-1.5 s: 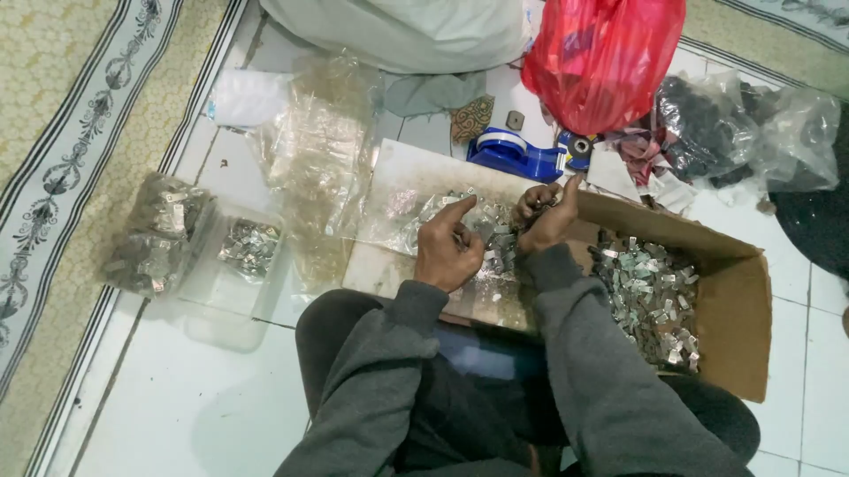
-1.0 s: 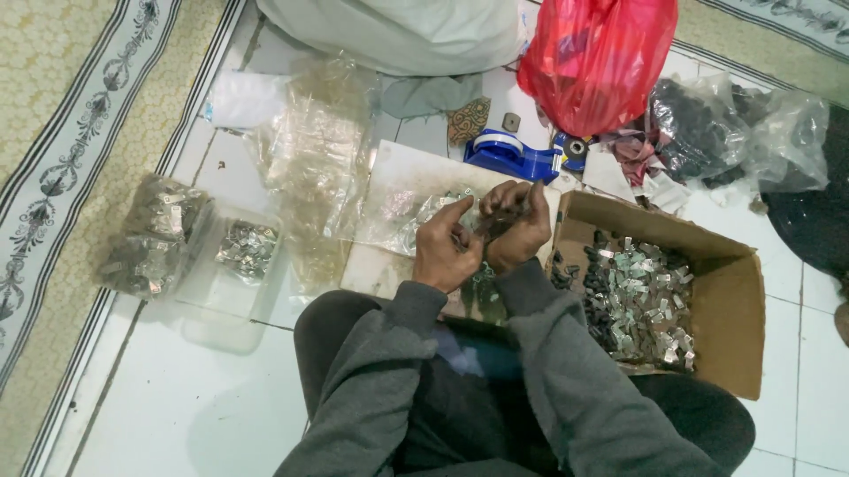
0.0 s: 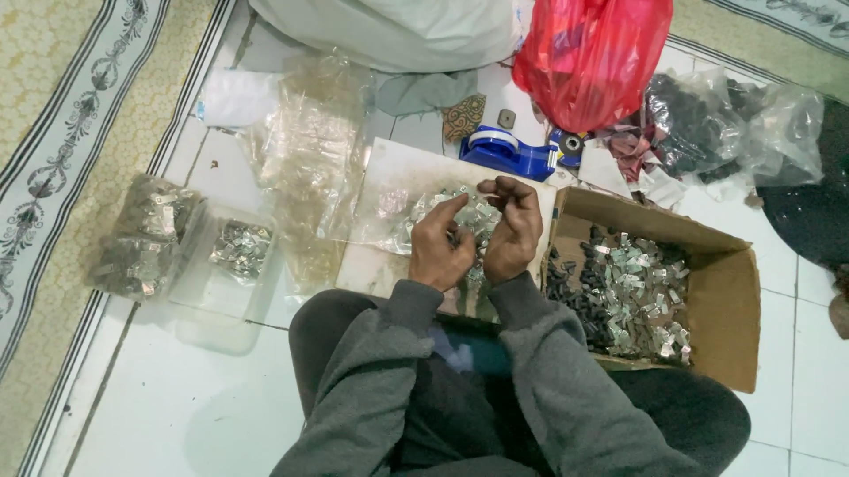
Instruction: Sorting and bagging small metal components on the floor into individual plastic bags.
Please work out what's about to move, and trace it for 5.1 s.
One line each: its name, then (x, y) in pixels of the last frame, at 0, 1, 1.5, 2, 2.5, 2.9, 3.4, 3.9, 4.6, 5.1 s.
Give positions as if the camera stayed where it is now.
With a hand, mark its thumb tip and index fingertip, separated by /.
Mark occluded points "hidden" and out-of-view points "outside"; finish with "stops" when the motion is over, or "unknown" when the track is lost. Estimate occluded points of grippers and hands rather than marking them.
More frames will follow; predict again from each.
handful of small metal pieces: (494, 209) (477, 223) (493, 229) (510, 226) (504, 218) (483, 221) (478, 220) (474, 221) hidden hidden
right hand: (508, 210)/(502, 175) (466, 213)/(474, 214) (497, 209)/(498, 222) (528, 190)/(519, 206) (535, 174)/(523, 194) (513, 186)/(503, 205) (506, 190)/(491, 198) (516, 214)/(491, 192) (517, 191)/(522, 155) (485, 224)/(483, 212)

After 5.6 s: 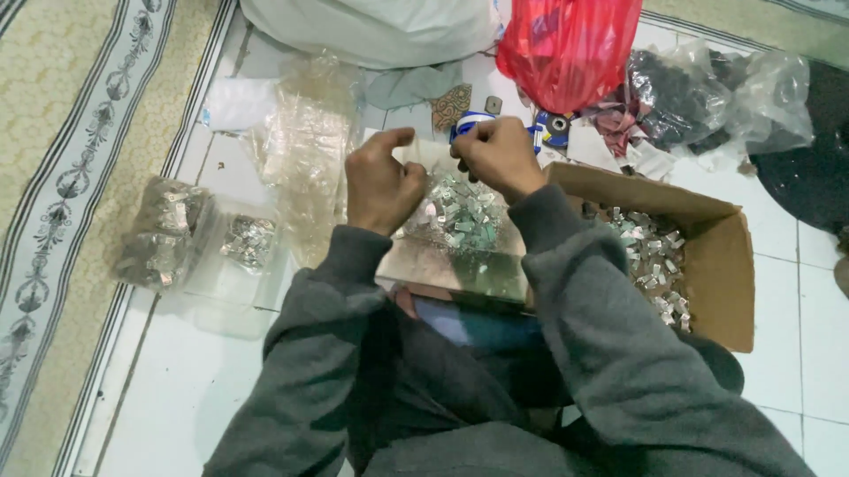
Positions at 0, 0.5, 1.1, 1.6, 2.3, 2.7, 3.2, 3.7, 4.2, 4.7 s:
clear plastic bag of metal pieces: (431, 162) (386, 169) (379, 162) (443, 175) (394, 199) (396, 197) (392, 203) stops
handful of small metal pieces: (462, 209) (462, 209) (462, 209) (461, 219) hidden hidden (505, 201) (552, 167) (520, 172) (521, 175)
left hand: (408, 164)/(413, 133) (370, 134)/(336, 98) (348, 141)/(339, 122) (433, 172)/(427, 146) (483, 193)/(478, 154) (480, 190)/(483, 150) (477, 204)/(485, 157) stops
right hand: (452, 146)/(453, 156) (409, 144)/(417, 162) (416, 139)/(413, 157) (429, 231)/(473, 205) (442, 213)/(456, 205) (464, 181)/(467, 187) (522, 161)/(504, 177) (572, 115)/(556, 142) (516, 136)/(521, 166) (541, 175)/(511, 170)

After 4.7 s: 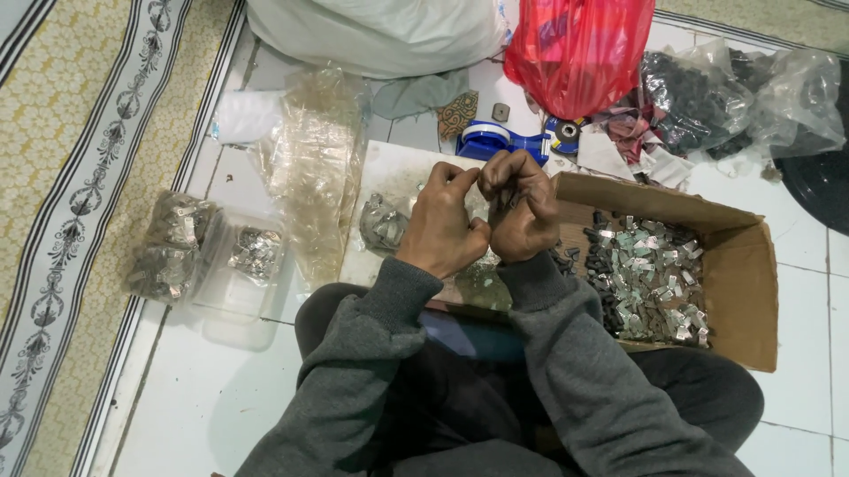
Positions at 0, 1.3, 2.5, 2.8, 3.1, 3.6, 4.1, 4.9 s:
clear plastic bag of metal pieces: (387, 223) (392, 198) (379, 218) stops
handful of small metal pieces: (505, 196) (428, 223) (485, 208) (492, 204) (503, 200) (523, 191) (549, 181) (502, 198)
left hand: (473, 224)/(477, 176) (385, 202)/(385, 153) (454, 215)/(460, 171) (457, 219)/(469, 174) (454, 210)/(438, 168) (461, 212)/(441, 178) (470, 214)/(451, 190) (462, 210)/(449, 185)
right hand: (529, 194)/(501, 187) (407, 244)/(416, 186) (472, 193)/(475, 198) (478, 197)/(477, 192) (482, 188)/(479, 190) (482, 192)/(486, 191) (561, 141)/(556, 161) (503, 168)/(500, 174)

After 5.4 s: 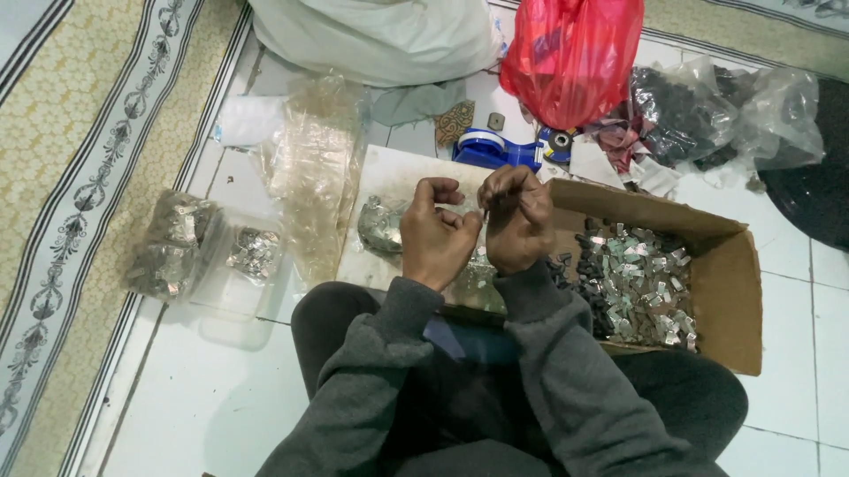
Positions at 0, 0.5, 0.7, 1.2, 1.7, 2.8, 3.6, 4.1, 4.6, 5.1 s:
clear plastic bag of metal pieces: (385, 225) (382, 225) (429, 210) (384, 203) (386, 205) (399, 223) stops
handful of small metal pieces: (496, 205) (477, 231) (469, 241) (422, 228) (443, 222) (485, 200) (526, 208) (523, 217) (516, 223) (511, 228)
left hand: (466, 214)/(452, 188) (462, 212)/(450, 186) (427, 200)/(412, 168) (356, 177)/(336, 144) (362, 181)/(345, 150) (483, 226)/(473, 194) (482, 237)/(477, 205) (488, 233)/(480, 202) (483, 230)/(476, 203) (481, 227)/(473, 202)
right hand: (520, 202)/(502, 194) (548, 214)/(490, 161) (523, 212)/(519, 168) (398, 247)/(418, 190) (431, 226)/(436, 220) (495, 181)/(492, 190) (553, 162)/(543, 177) (551, 182)/(537, 202) (527, 196)/(526, 208) (529, 208)/(515, 205)

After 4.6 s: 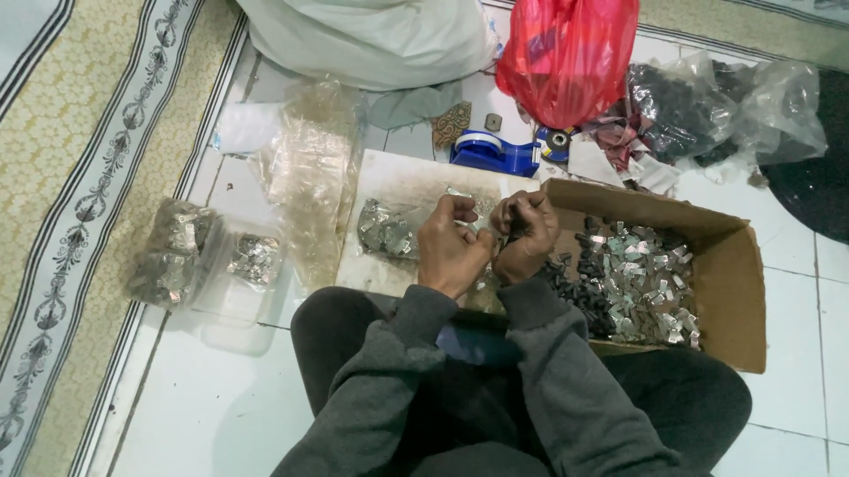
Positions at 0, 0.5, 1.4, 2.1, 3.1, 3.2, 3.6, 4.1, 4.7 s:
clear plastic bag of metal pieces: (395, 231) (394, 232) (391, 232) (401, 201) (406, 220) (427, 232) (389, 229) (405, 230) (408, 229)
handful of small metal pieces: (511, 228) (506, 233) hidden (449, 248) (451, 223) hidden hidden hidden (492, 206)
left hand: (478, 234)/(471, 208) (476, 231)/(468, 207) (473, 229)/(465, 207) (376, 204)/(358, 180) (385, 207)/(385, 190) (416, 211)/(420, 202) (477, 217)/(464, 215) (482, 255)/(470, 235) (473, 255)/(486, 258)
right hand: (522, 200)/(521, 212) (523, 212)/(510, 209) (545, 225)/(510, 155) (416, 187)/(416, 182) (450, 230)/(441, 211) (447, 236)/(452, 222) (442, 235)/(449, 215) (461, 186)/(465, 190) (504, 183)/(487, 201)

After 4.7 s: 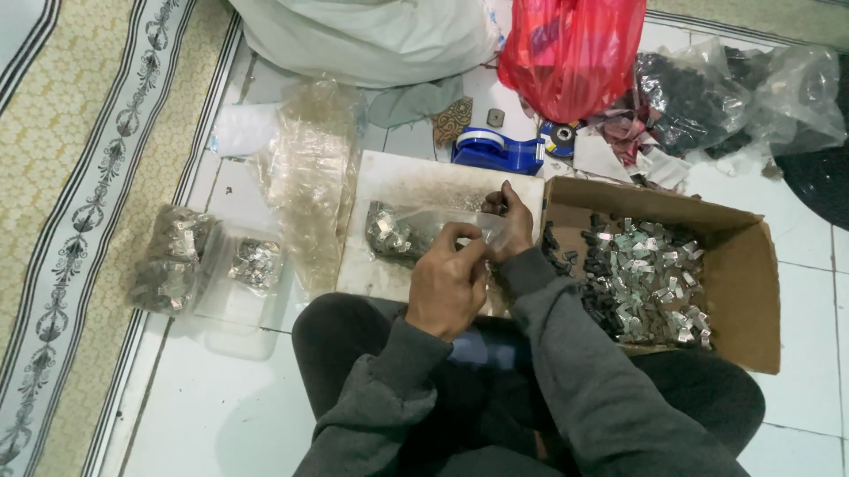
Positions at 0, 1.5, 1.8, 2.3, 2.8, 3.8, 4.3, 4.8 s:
clear plastic bag of metal pieces: (407, 233) (403, 233) (401, 233) (400, 233) (400, 234) (417, 209) (381, 229) (388, 230)
handful of small metal pieces: (495, 205) (520, 232) (511, 228) hidden hidden (444, 233) (469, 233) (495, 233)
left hand: (475, 259)/(488, 262) (477, 245)/(473, 245) (479, 243)/(476, 243) (478, 250)/(474, 248) (480, 243)/(474, 245) (399, 203)/(389, 202) (452, 227)/(443, 220) (459, 228)/(470, 218)
right hand: (507, 181)/(489, 199) (559, 209)/(527, 207) (563, 193)/(525, 196) (506, 197)/(510, 227) (567, 245)/(519, 204) (429, 235)/(439, 226) (457, 223)/(466, 217) (502, 184)/(491, 198)

